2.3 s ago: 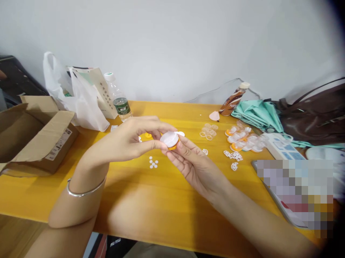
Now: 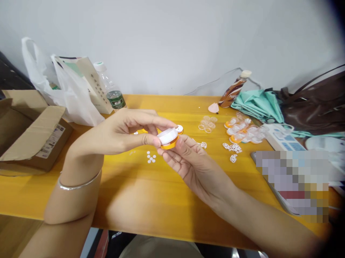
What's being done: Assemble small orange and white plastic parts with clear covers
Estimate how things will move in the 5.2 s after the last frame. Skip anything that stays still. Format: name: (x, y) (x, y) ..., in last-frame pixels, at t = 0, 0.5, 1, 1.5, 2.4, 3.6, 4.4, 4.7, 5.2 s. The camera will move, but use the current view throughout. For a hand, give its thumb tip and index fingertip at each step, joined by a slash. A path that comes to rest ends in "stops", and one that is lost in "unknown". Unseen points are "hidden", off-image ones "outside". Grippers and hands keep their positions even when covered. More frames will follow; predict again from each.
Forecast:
orange round base: (169, 145) (169, 148) (168, 148) (168, 148) (168, 153) (164, 153) (177, 158) hidden hidden
white round plastic holder: (168, 136) (167, 138) (167, 139) (167, 139) (164, 145) (161, 145) (175, 152) (175, 168) (174, 174)
left hand: (162, 142)/(177, 128) (162, 144)/(180, 130) (161, 145)/(178, 131) (160, 144)/(178, 131) (162, 148)/(176, 135) (157, 150)/(171, 142) (176, 159)/(180, 152) (175, 174)/(182, 161) (172, 180)/(180, 167)
right hand: (178, 139)/(173, 137) (179, 139)/(173, 137) (177, 139)/(172, 140) (178, 140)/(172, 139) (174, 146)/(172, 144) (170, 143)/(162, 142) (181, 151)/(176, 149) (181, 167)/(177, 165) (205, 162)/(204, 160)

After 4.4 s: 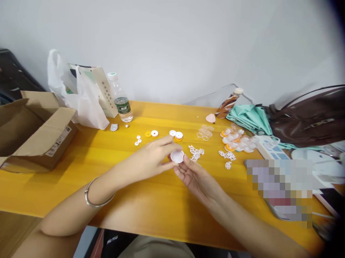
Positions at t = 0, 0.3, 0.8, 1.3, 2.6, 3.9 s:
white round plastic holder: (177, 156) (176, 171) (174, 177) stops
small white patterned insert: (228, 166) (228, 166) (228, 166) (228, 168) (165, 162) (173, 164)
left hand: (179, 161)/(183, 155) (176, 176)/(182, 164) (173, 182)/(180, 171) (173, 183)/(181, 172) (165, 161)/(167, 158) (169, 166)/(167, 164)
right hand: (183, 154)/(178, 153) (182, 170)/(178, 168) (203, 167)/(202, 165) (232, 167)/(224, 163) (206, 150)/(206, 148) (198, 156)/(196, 158)

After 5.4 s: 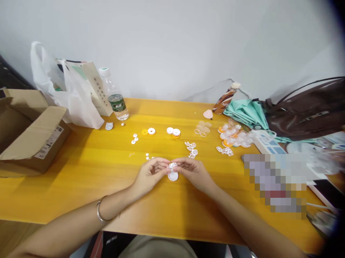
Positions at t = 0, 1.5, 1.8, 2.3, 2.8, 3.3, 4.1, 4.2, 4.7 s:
small white patterned insert: hidden (193, 144) (198, 142) (175, 161) (172, 167) (171, 167) (172, 166) (173, 164) (177, 160)
left hand: (170, 170)/(169, 164) (169, 165)/(168, 168) (169, 165)/(168, 167) (170, 166)/(169, 170) (170, 168)/(169, 171) (170, 167)/(169, 171) (170, 170)/(169, 170) (170, 170)/(169, 170) (172, 175)/(170, 164)
right hand: (174, 168)/(171, 163) (192, 143)/(194, 143) (200, 138)/(200, 139) (180, 163)/(179, 163) (181, 173)/(171, 170) (180, 177)/(170, 172) (174, 170)/(171, 170) (174, 169)/(173, 162) (176, 163)/(177, 159)

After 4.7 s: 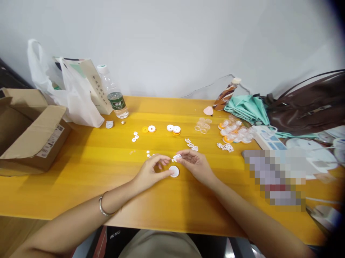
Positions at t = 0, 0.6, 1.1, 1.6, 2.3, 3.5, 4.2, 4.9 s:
white round plastic holder: (174, 171) (172, 168) (172, 168) (172, 167) (172, 168) (172, 170) (188, 143) (208, 140)
small white patterned insert: (177, 158) (175, 164) (172, 166) (173, 166) (172, 165) (173, 164) (180, 115) (184, 114)
clear plastic dome cover: hidden hidden hidden hidden (203, 129) (173, 162) (181, 114) (185, 112)
left hand: (173, 172)/(171, 161) (173, 172)/(174, 165) (174, 172)/(174, 165) (176, 172)/(174, 165) (173, 172)/(175, 164) (175, 173)/(172, 159) (186, 128)/(185, 110) (190, 117)/(193, 89)
right hand: (177, 160)/(177, 155) (176, 166)/(173, 163) (175, 168)/(172, 170) (174, 168)/(173, 170) (202, 129)/(211, 123) (176, 174)/(172, 161) (179, 147)/(192, 98) (187, 137)/(181, 118)

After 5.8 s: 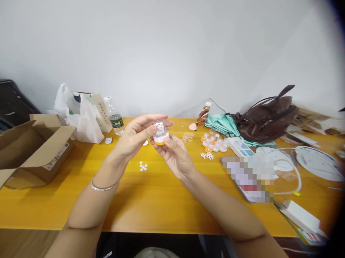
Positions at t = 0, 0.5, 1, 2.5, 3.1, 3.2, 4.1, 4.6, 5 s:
orange round base: (161, 143) (165, 139) (171, 150) (177, 173) (178, 170) (178, 170) (178, 169) stops
white round plastic holder: (161, 138) (164, 135) (170, 145) (176, 169) (176, 166) stops
small white patterned insert: (160, 128) (162, 126) (168, 137) (175, 164) stops
clear plastic dome cover: (160, 127) (162, 125) (168, 136) (174, 163) stops
left hand: (159, 127)/(165, 118) (162, 125)/(166, 115) (167, 137)/(174, 125) (176, 168)/(174, 153) (178, 169)/(177, 161) (178, 168)/(177, 161) (178, 168)/(178, 163) (177, 168)/(176, 163) (179, 169)/(172, 164)
right hand: (163, 137)/(160, 134) (169, 133)/(162, 132) (175, 140)/(167, 140) (180, 169)/(177, 165) (181, 168)/(180, 166) (181, 168)/(182, 167) (180, 165)/(182, 166) (181, 169)/(182, 167) (179, 166)/(176, 164)

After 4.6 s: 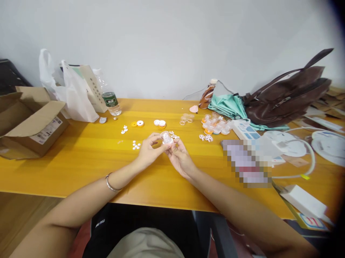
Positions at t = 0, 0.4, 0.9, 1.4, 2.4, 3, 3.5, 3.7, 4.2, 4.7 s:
orange round base: (169, 145) (167, 145) (184, 137) (190, 131) hidden hidden hidden hidden hidden hidden
white round plastic holder: (168, 140) (166, 141) (184, 134) (191, 129) hidden hidden hidden hidden hidden hidden
small white patterned insert: (167, 137) (166, 139) (187, 133) (194, 127) hidden hidden hidden hidden hidden hidden
clear plastic dome cover: (167, 136) (165, 138) (188, 133) (196, 127) hidden hidden hidden hidden hidden hidden
left hand: (169, 144)/(169, 140) (171, 146)/(164, 141) (176, 158)/(173, 137) (180, 178)/(181, 155) (180, 178)/(181, 154) (179, 178)/(181, 154) (179, 178)/(181, 155) (180, 178)/(181, 155) (174, 171)/(178, 158) (121, 125)/(121, 126)
right hand: (172, 144)/(175, 143) (171, 142)/(168, 141) (191, 128)/(183, 131) (188, 125)/(189, 126) (196, 126)/(200, 120) (219, 125)/(214, 119) (195, 130)/(189, 129) (184, 139)/(180, 141) stops

